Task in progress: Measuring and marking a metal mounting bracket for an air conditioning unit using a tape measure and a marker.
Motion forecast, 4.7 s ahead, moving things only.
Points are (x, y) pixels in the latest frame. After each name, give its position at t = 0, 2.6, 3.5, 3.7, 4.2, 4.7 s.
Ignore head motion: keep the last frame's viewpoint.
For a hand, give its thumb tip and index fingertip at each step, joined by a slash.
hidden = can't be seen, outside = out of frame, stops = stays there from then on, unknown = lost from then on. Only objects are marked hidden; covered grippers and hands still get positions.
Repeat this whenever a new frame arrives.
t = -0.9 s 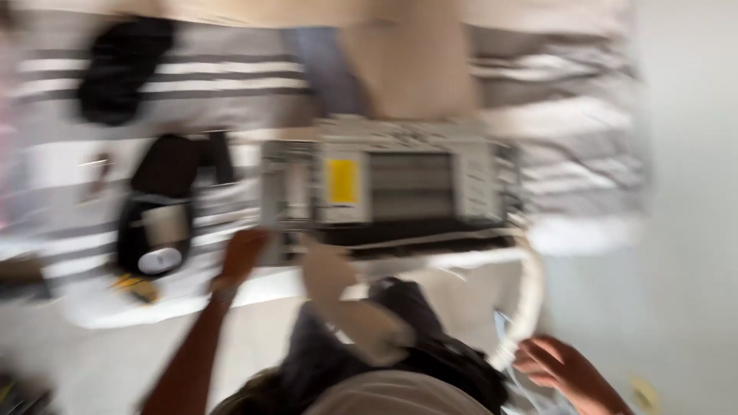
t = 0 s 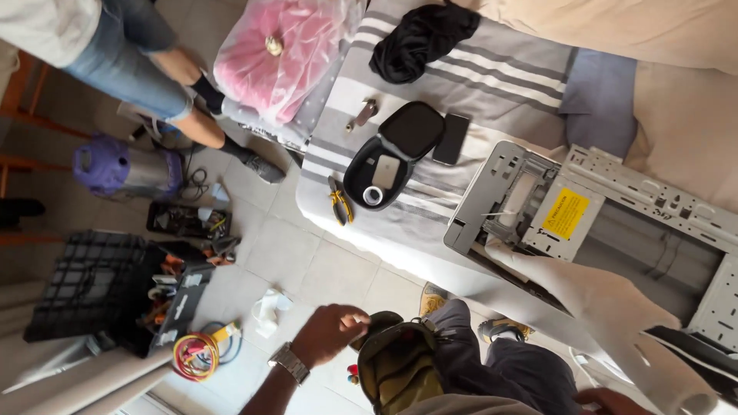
yellow-handled pliers: (340, 202) (402, 243) (543, 230) (543, 229) (556, 228) (554, 233)
left hand: (363, 324)/(369, 323) (405, 231)/(411, 235) (503, 207)/(496, 219) (502, 207)/(497, 216) (510, 214)/(513, 220) (522, 218)/(522, 182)

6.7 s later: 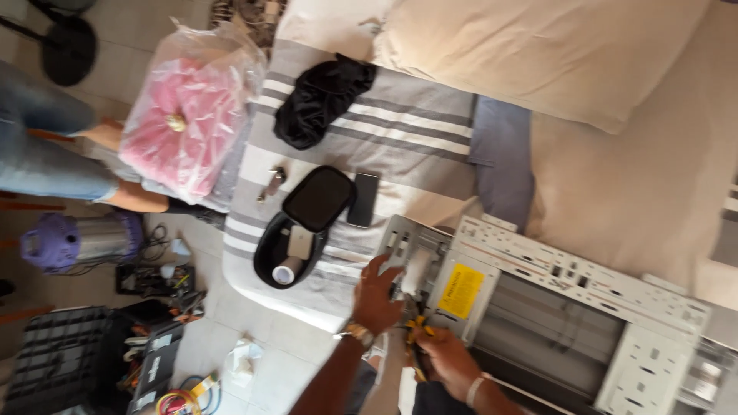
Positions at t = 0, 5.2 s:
left hand: (400, 298)/(402, 269) (388, 329)/(354, 270)
right hand: (415, 330)/(409, 341) outside/(444, 399)

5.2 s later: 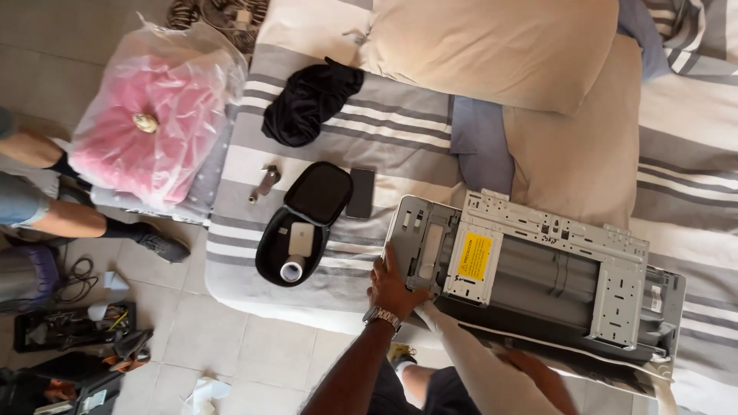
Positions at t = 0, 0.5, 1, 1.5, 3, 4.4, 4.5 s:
metal mounting bracket with yellow label: (551, 243) (551, 243) (551, 243) (551, 243) (560, 305) (564, 280) (571, 284)
left hand: (428, 295)/(386, 247) (417, 290)/(391, 242) (417, 289)/(389, 246) (416, 290)/(392, 245) (505, 381)/(464, 310) (490, 367)/(470, 324) (499, 369)/(479, 324)
right hand: (492, 368)/(486, 348) (438, 305)/(436, 280) (429, 290)/(439, 295) (451, 340)/(454, 322) (614, 391)/(663, 385) (661, 382)/(661, 373) (665, 384)/(664, 374)

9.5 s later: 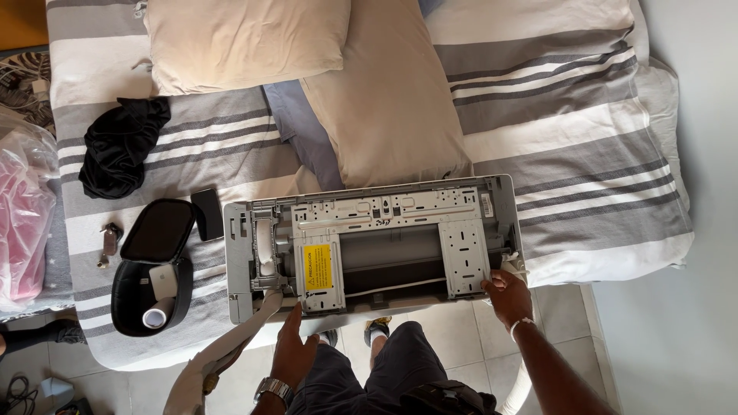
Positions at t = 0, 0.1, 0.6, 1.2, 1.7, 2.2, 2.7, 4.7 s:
left hand: (315, 337)/(296, 302) (316, 337)/(297, 302) (315, 337)/(298, 306) (332, 354)/(332, 341) (331, 355)/(331, 345) (332, 354)/(331, 342) (333, 355)/(332, 343) outside/(254, 400)
right hand: (483, 283)/(491, 274) (484, 283)/(491, 273) (445, 340)/(444, 335) (439, 348)/(438, 342) (437, 349)/(436, 343) (437, 348)/(435, 342) (436, 347)/(434, 341) outside

